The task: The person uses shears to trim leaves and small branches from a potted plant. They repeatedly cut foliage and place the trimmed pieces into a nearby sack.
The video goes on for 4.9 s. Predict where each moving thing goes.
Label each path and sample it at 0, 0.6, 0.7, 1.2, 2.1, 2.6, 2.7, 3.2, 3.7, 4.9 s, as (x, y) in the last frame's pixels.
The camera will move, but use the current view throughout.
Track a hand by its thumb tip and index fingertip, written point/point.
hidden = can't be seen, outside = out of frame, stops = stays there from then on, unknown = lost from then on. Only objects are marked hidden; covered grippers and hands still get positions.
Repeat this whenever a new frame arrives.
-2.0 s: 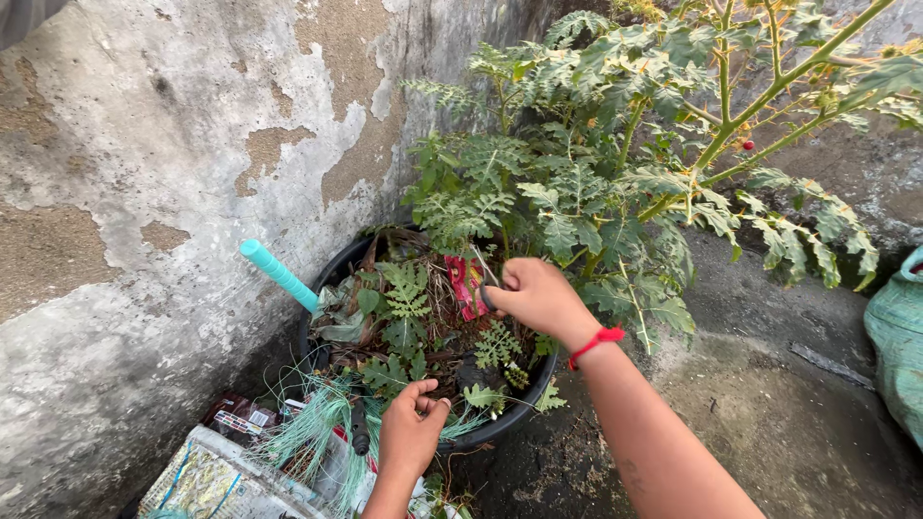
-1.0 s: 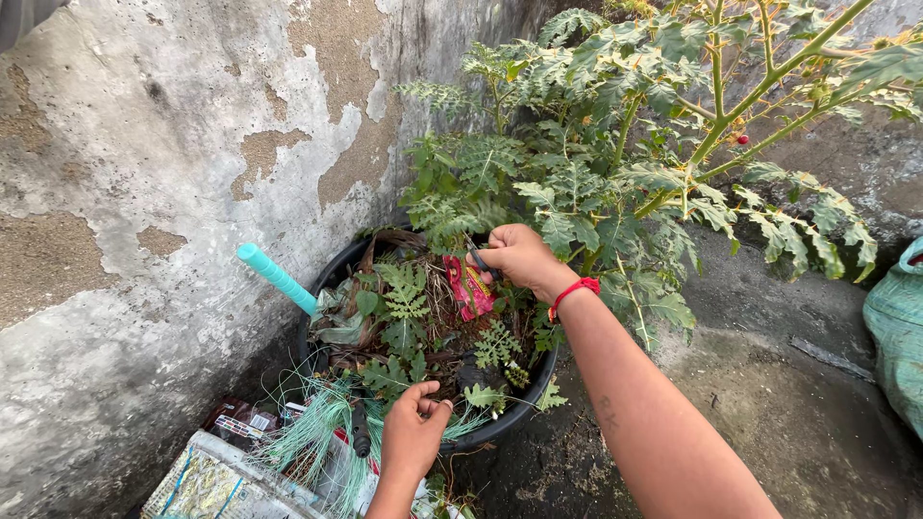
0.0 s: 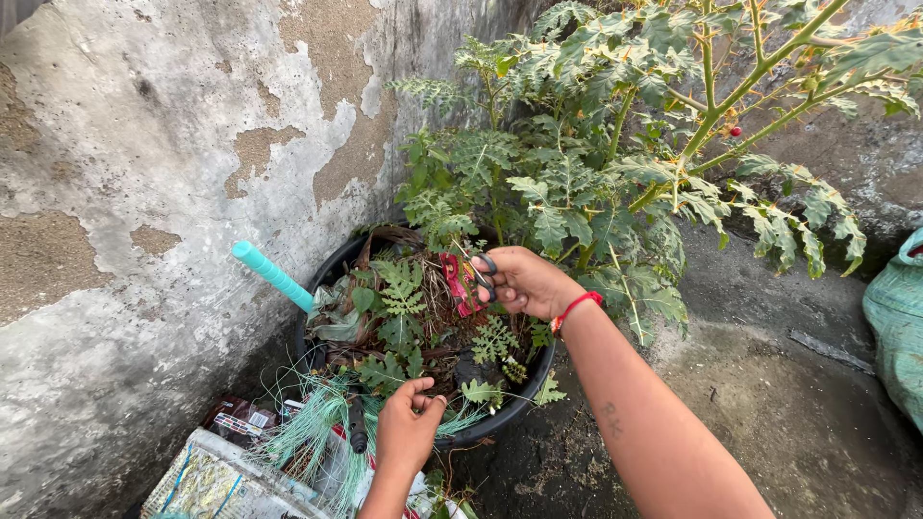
small scissors with black handles: (477, 271) (478, 270) (481, 271) (466, 264) (462, 248) (469, 266) (469, 264) (459, 251) stops
right hand: (477, 258)/(489, 272) (472, 263)/(494, 266) (477, 266)/(498, 271) (466, 274)/(492, 267) (463, 257)/(479, 243) (473, 277)/(497, 263) (471, 275)/(496, 261) (459, 261)/(483, 244) (458, 254)/(476, 239) (459, 260)/(481, 251)

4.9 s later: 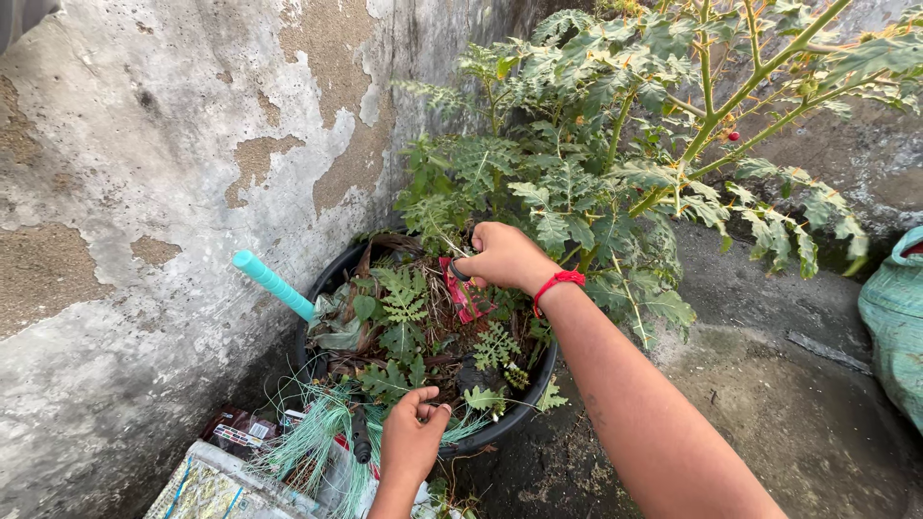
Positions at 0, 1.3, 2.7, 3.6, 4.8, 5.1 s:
small scissors with black handles: (460, 258) (473, 256) (468, 279) (466, 285) (459, 265) (460, 279)
right hand: (462, 267)/(483, 257) (479, 279)/(498, 255) (471, 291)/(492, 283) (463, 293)/(486, 302) (457, 261)/(478, 267) (456, 273)/(480, 283)

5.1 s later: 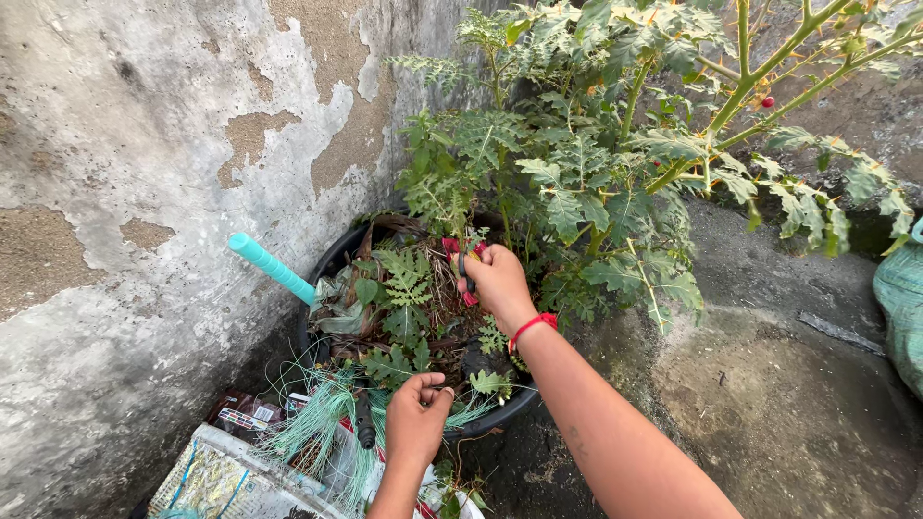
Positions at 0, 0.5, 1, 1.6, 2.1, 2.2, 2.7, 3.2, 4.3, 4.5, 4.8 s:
small scissors with black handles: (463, 261) (480, 279) (462, 253) (455, 272) (480, 269) (486, 260) (478, 251) (476, 237) (468, 239) (472, 228) (459, 232)
left hand: (449, 390)/(440, 380) (451, 390)/(444, 380) (448, 387)/(441, 382) (445, 386)/(439, 381) (451, 384)/(445, 379) (450, 385)/(445, 379) (449, 385)/(444, 379) (449, 385)/(444, 379) (440, 382)/(434, 375) (435, 376)/(429, 370) (428, 333)/(421, 327)
right hand: (460, 255)/(484, 265) (481, 283)/(506, 288) (461, 265)/(483, 267) (453, 293)/(472, 286) (483, 271)/(505, 275) (480, 256)/(498, 265) (471, 242)/(489, 251) (470, 227)/(487, 240) (467, 242)/(492, 233) (466, 224)/(485, 223) (444, 225)/(472, 229)

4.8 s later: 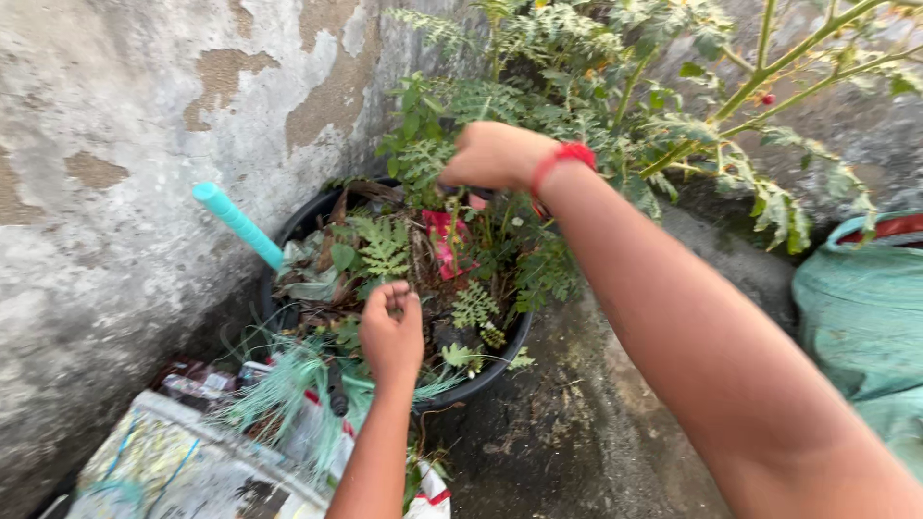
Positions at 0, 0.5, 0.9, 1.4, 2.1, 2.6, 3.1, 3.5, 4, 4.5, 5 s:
small scissors with black handles: (459, 190) (462, 158) (450, 163) (451, 172) (445, 176) (428, 122) (462, 230) (457, 210) (451, 204) (456, 196) (473, 247)
right hand: (444, 181)/(472, 189) (442, 176)/(464, 139) (435, 179)/(450, 143) (439, 186)/(455, 158) (446, 190)/(464, 177) (421, 122)/(444, 139) (475, 224)/(466, 242) (465, 196)/(462, 219) (455, 188)/(460, 207) (455, 187)/(464, 201) (470, 248)/(481, 265)

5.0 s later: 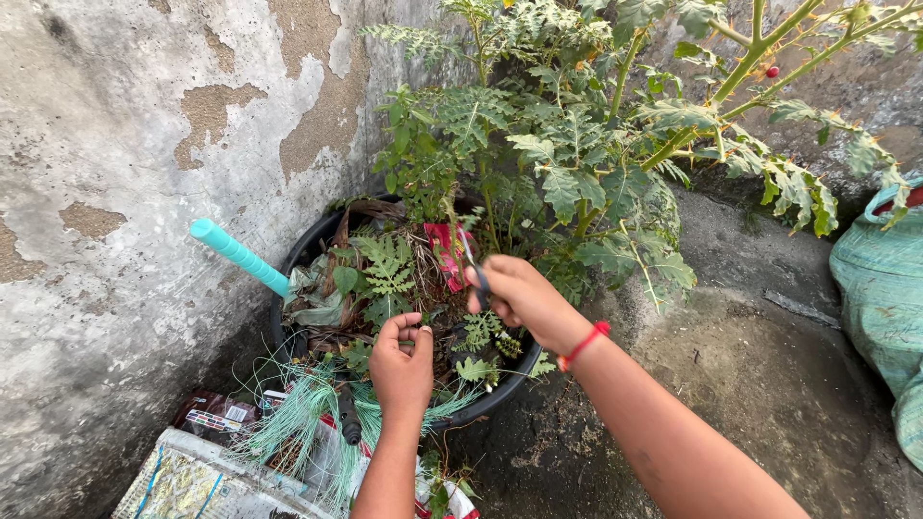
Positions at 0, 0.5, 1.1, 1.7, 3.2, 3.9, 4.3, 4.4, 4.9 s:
small scissors with black handles: (475, 270) (469, 284) (454, 247) (459, 231) (586, 348) (579, 335) stops
left hand: (425, 328)/(418, 319) (425, 327)/(418, 318) (425, 327)/(419, 318) (424, 329)/(418, 319) (444, 333)/(443, 327) (532, 329)/(526, 323) (522, 319)/(508, 300) (522, 322)/(509, 304) (522, 329)/(517, 324)
right hand: (472, 271)/(485, 288) (465, 287)/(477, 308) (450, 240)/(461, 264) (454, 225)/(482, 242) (583, 348)/(587, 358) (578, 338)/(584, 345) stops

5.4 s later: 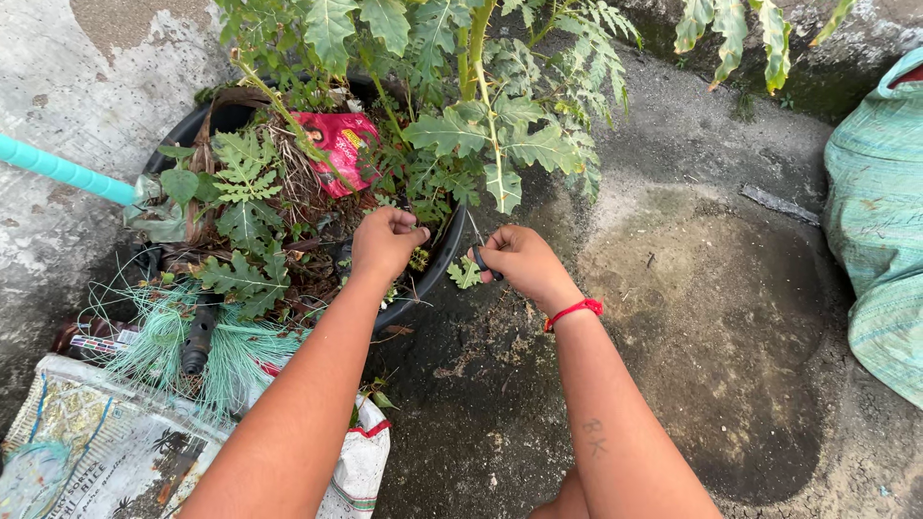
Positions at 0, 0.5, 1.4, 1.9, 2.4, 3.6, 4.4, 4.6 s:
small scissors with black handles: (479, 249) (476, 250) (445, 257) (439, 272) (419, 272) (414, 260) (401, 272) (397, 269)
left hand: (426, 235)/(410, 227) (430, 232)/(421, 234) (378, 259)/(371, 258) (350, 280)/(344, 279) (340, 295)/(333, 293) (312, 295)/(302, 295) (328, 292)/(320, 290) (331, 292)/(327, 290)
right hand: (474, 252)/(487, 260) (471, 255)/(484, 260) (436, 254)/(455, 263) (443, 275)/(460, 282) (409, 267)/(428, 278) (409, 246)/(425, 258) (390, 270)/(413, 273) (385, 265)/(406, 270)

